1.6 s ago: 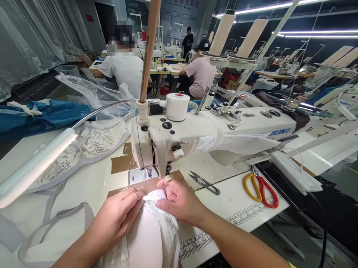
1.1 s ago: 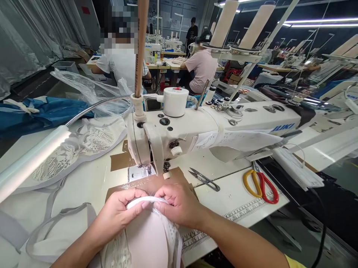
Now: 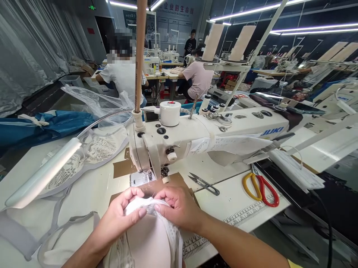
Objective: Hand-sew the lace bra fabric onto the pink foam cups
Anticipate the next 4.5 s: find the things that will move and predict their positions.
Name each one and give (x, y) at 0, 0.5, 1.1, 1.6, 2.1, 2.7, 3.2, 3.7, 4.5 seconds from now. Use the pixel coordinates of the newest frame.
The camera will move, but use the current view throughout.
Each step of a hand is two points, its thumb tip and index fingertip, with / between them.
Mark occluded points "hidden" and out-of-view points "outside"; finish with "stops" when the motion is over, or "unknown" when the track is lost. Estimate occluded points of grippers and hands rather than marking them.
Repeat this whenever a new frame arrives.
white lace bra with pink foam cups: (147, 235) (146, 239) (146, 241) (146, 240) (147, 241) (147, 242) (148, 242) (148, 243) (146, 241)
left hand: (146, 206)/(143, 199) (150, 207)/(146, 197) (151, 210)/(145, 201) (148, 210)/(146, 202) (150, 206)/(148, 208) (150, 210)/(150, 211) (148, 212)/(151, 214) (150, 210)/(151, 218) (148, 217)/(148, 208)
right hand: (157, 207)/(155, 205) (157, 209)/(155, 208) (154, 208)/(153, 207) (154, 209)/(153, 207) (152, 209)/(154, 209) (154, 210)/(155, 212) (155, 211)/(156, 214) (154, 212)/(156, 216) (154, 213)/(152, 205)

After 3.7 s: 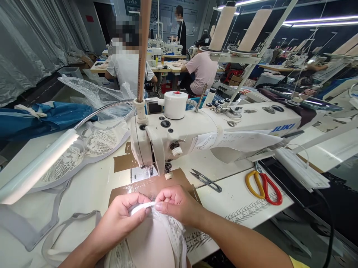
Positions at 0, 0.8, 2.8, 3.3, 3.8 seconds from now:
white lace bra with pink foam cups: (149, 238) (147, 236) (133, 237) (130, 239) (134, 226)
left hand: (151, 206)/(152, 214) (150, 212)/(149, 203) unknown
right hand: (156, 207)/(157, 211) (155, 209)/(153, 200) (159, 200)/(166, 205) (157, 204)/(163, 209) (151, 209)/(160, 209)

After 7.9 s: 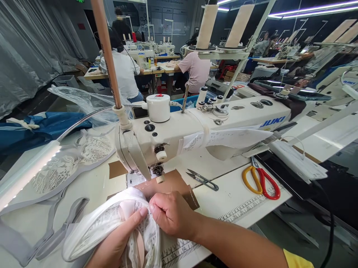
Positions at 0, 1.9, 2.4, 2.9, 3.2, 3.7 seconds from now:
white lace bra with pink foam cups: (126, 225) (125, 226) (126, 225) (102, 228) (101, 216) (103, 210)
left hand: (146, 203)/(147, 192) (146, 205)/(147, 203) (146, 206)/(145, 208) (122, 198)/(124, 191) (123, 194)/(127, 190) (129, 193)/(129, 195)
right hand: (153, 207)/(158, 216) (155, 209)/(157, 216) (154, 209)/(156, 217) (129, 195)/(130, 203) (130, 193)/(132, 203) (131, 194)/(134, 203)

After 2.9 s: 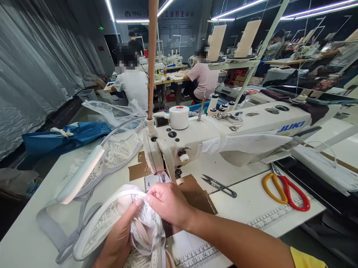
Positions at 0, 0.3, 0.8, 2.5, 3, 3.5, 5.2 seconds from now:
white lace bra with pink foam cups: (130, 223) (128, 212) (130, 207) (128, 209) (128, 208) (128, 209) (130, 243)
left hand: (145, 197)/(146, 192) (145, 194)/(147, 191) (152, 193)/(151, 195) (147, 199)/(145, 200) (149, 197)/(147, 201) unknown
right hand: (151, 196)/(151, 203) (151, 194)/(153, 203) (152, 195)/(155, 203) (151, 197)/(153, 205) (151, 198)/(154, 206) (151, 198)/(152, 205) (157, 213)/(165, 212)

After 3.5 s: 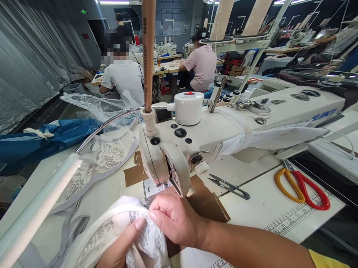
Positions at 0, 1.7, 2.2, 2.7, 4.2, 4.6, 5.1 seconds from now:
white lace bra with pink foam cups: (124, 232) outside outside outside (168, 241) (164, 240) (163, 241)
right hand: (153, 214)/(155, 221) (161, 233)/(172, 231) (165, 228)/(177, 224) unknown

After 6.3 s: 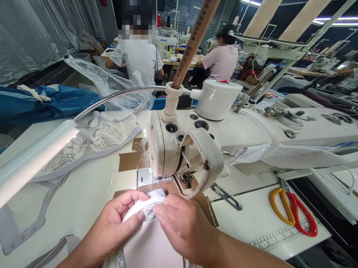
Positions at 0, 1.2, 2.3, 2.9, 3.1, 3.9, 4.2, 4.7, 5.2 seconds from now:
white lace bra with pink foam cups: (149, 234) (148, 236) (149, 235) outside outside outside outside outside outside
left hand: (148, 208)/(147, 201) (147, 206)/(149, 201) (145, 201)/(149, 200) outside/(140, 267) outside outside outside outside outside
right hand: (164, 214)/(165, 225) (163, 214)/(160, 222) (162, 211)/(158, 219) outside outside outside outside outside outside

